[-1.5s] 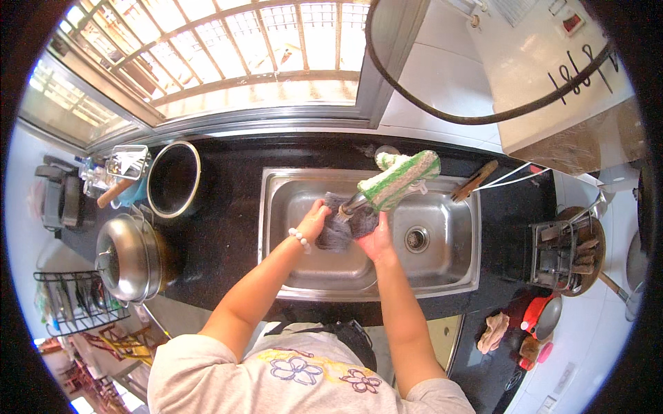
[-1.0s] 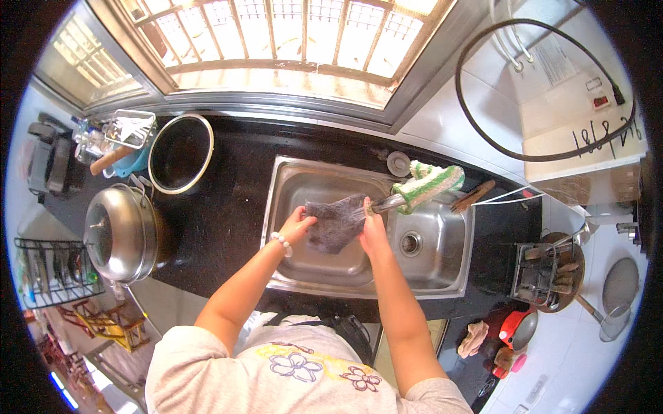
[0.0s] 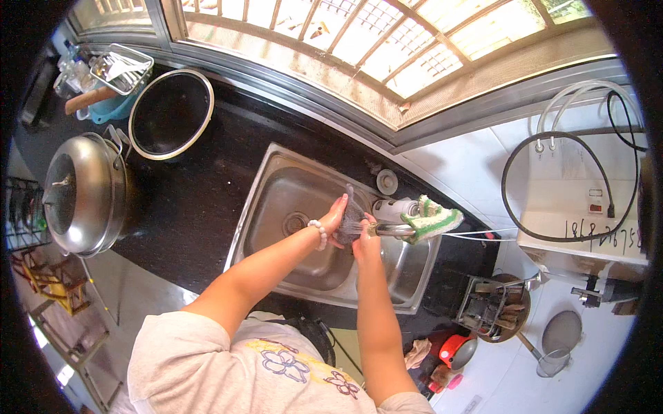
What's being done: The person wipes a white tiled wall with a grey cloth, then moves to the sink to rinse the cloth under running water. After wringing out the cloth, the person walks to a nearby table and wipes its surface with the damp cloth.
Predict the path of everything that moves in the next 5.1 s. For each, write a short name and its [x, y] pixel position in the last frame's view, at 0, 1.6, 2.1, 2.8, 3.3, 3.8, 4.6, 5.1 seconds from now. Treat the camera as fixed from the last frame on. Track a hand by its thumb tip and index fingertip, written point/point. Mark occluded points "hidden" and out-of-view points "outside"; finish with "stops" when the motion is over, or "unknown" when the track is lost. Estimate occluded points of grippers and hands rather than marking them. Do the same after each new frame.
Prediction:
left hand: [342, 194]/[345, 206] [361, 229]/[354, 222] [361, 227]/[360, 223] [349, 217]/[352, 209] [354, 205]/[354, 206] [340, 195]/[355, 211] [349, 201]/[359, 208] [354, 212]/[358, 219]
right hand: [360, 219]/[360, 211] [368, 218]/[357, 209] [365, 221]/[350, 211] [368, 208]/[351, 208] [355, 218]/[360, 205] [338, 218]/[346, 210] [354, 208]/[363, 200] [354, 221]/[358, 215]

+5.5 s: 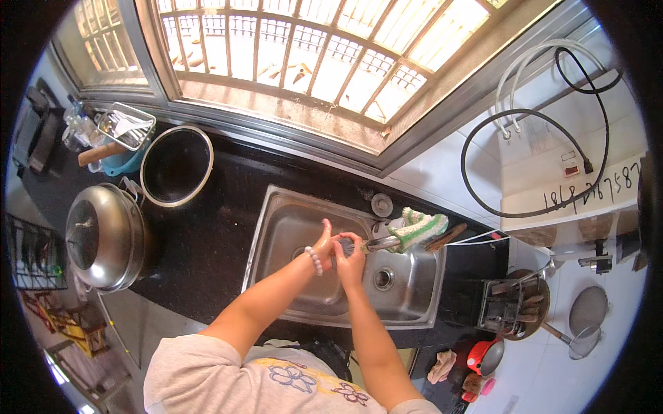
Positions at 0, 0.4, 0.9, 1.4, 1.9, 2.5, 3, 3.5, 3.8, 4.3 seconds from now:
grey cloth mop pad: [346, 246] [340, 250] [355, 251] [356, 260] [352, 257] [346, 253] [341, 255] [344, 254] [348, 255] hidden
left hand: [325, 220]/[355, 238] [323, 225]/[349, 235] [362, 257]/[365, 233] [361, 247]/[355, 244] [355, 262]/[359, 230] [342, 235]/[349, 245] [340, 240]/[343, 249] [343, 244]/[345, 246] [349, 240]/[357, 252] [347, 244]/[353, 256]
right hand: [336, 244]/[345, 234] [344, 231]/[344, 232] [370, 236]/[355, 230] [359, 248]/[343, 242] [359, 242]/[353, 234] [341, 254]/[346, 244] [346, 238]/[344, 250] [352, 252]/[351, 239] [331, 255]/[350, 242] [344, 242]/[345, 248]

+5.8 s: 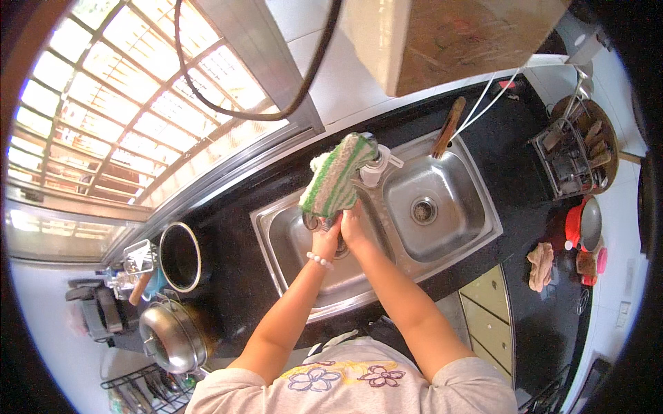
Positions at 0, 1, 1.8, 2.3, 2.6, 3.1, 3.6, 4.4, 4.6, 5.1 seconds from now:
grey cloth mop pad: [324, 220] [320, 235] [329, 244] [327, 248] [315, 246] [320, 236] [334, 235] [337, 219] [343, 233] [333, 224]
left hand: [340, 216]/[337, 208] [300, 213]/[318, 218] [314, 225]/[328, 225] [309, 232]/[328, 234] [296, 233]/[316, 231] [299, 221]/[328, 223] [323, 216]/[342, 218] [333, 204]/[342, 211] [326, 209]/[338, 216] [320, 217]/[317, 204]
right hand: [339, 201]/[340, 190] [380, 190]/[369, 192] [373, 207]/[376, 192] [375, 276]/[373, 257] [331, 218]/[325, 218] [315, 223]/[318, 221] [315, 226]/[329, 221] [352, 207]/[340, 202] [347, 209]/[336, 206] [334, 212]/[331, 214]

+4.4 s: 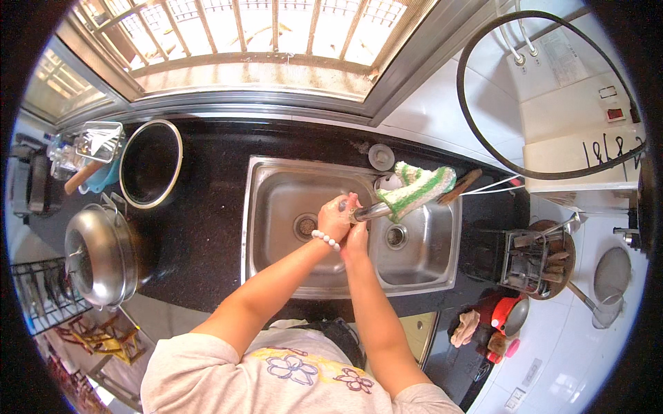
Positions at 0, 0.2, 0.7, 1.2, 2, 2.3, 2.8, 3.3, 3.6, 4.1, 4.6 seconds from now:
grey cloth mop pad: [344, 210] [343, 226] [340, 213] [353, 221] [332, 220] [340, 225] [335, 241] [340, 239] [343, 238] [349, 236] [321, 246]
left hand: [354, 196]/[353, 206] [343, 197]/[346, 208] [336, 201]/[336, 187] [364, 220]/[359, 204] [316, 191]/[335, 203] [325, 205]/[343, 211] [321, 220]/[336, 226] [329, 224]/[327, 224] [342, 217]/[336, 215] [326, 209]/[348, 219] [294, 227]/[322, 227]
right hand: [362, 207]/[350, 196] [359, 206]/[346, 197] [346, 202]/[340, 202] [378, 206]/[359, 199] [443, 196]/[421, 186] [397, 204]/[386, 200] [318, 239]/[330, 241] [330, 229]/[330, 233] [347, 229]/[345, 232] [348, 240]/[345, 229] [313, 254]/[311, 244]

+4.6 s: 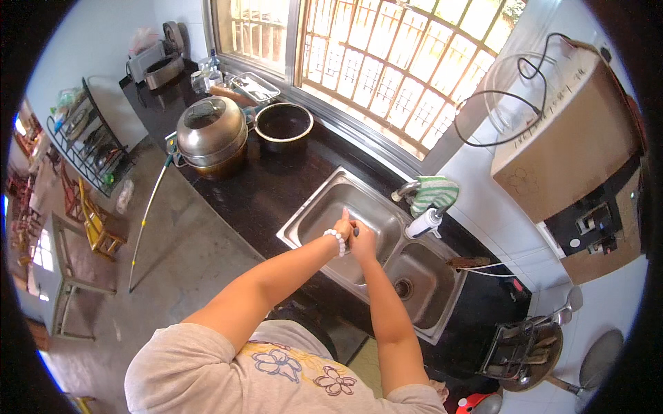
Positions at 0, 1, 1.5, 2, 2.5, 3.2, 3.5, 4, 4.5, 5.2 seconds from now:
grey cloth mop pad: [354, 230] [309, 213] [186, 201] [128, 216] [114, 186] [147, 154] [152, 122] [137, 96] [90, 139] [36, 204]
mop with teal triangular head: [151, 202] [151, 202] [151, 202] [151, 202] [151, 202] [151, 202] [173, 152] [134, 132] [62, 143] hidden
left hand: [345, 207]/[360, 224] [291, 208]/[294, 212] [177, 214]/[184, 204] [113, 218]/[128, 214] [97, 186]/[111, 180] [135, 157]/[142, 158] [179, 180]/[178, 174] [140, 156]/[135, 153] [51, 160]/[64, 162] [18, 210]/[17, 211]
right hand: [349, 225]/[350, 222] [322, 199]/[313, 196] [215, 200]/[208, 219] [121, 204]/[127, 199] [119, 173]/[118, 159] [154, 148]/[159, 141] [154, 121]/[168, 104] [138, 100]/[148, 77] [93, 128]/[96, 116] [36, 197]/[34, 196]

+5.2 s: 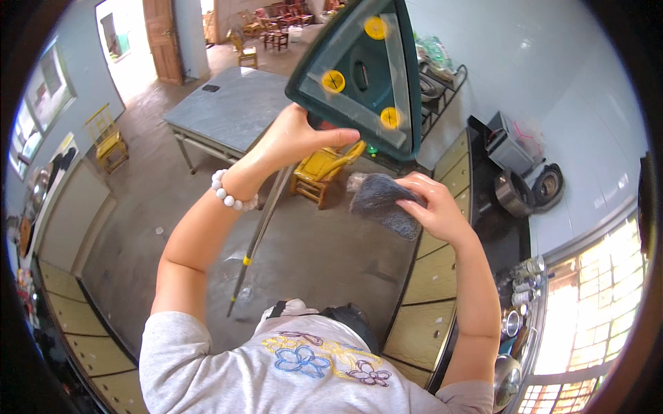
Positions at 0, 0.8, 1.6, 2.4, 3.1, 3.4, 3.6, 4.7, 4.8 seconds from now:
grey cloth mop pad: [385, 203] [306, 230] [316, 234] [313, 195] [289, 184] [287, 187] [292, 185] [271, 182] [277, 186]
mop with teal triangular head: [359, 81] [296, 176] [292, 184] [285, 165] [276, 179] [279, 179] [285, 181] [263, 186] [268, 187]
left hand: [353, 139]/[342, 119] [293, 216]/[291, 208] [290, 224]/[288, 211] [252, 177]/[278, 186] [269, 204]/[274, 191] [272, 202]/[270, 211] [274, 203]/[271, 215] [247, 204]/[248, 200] [253, 209]/[255, 204]
right hand: [402, 205]/[397, 186] [317, 202]/[311, 194] [326, 198]/[313, 197] [331, 165]/[329, 145] [302, 163]/[303, 151] [300, 164]/[305, 156] [310, 149]/[315, 142] [313, 195]/[316, 185] [315, 199]/[321, 188]

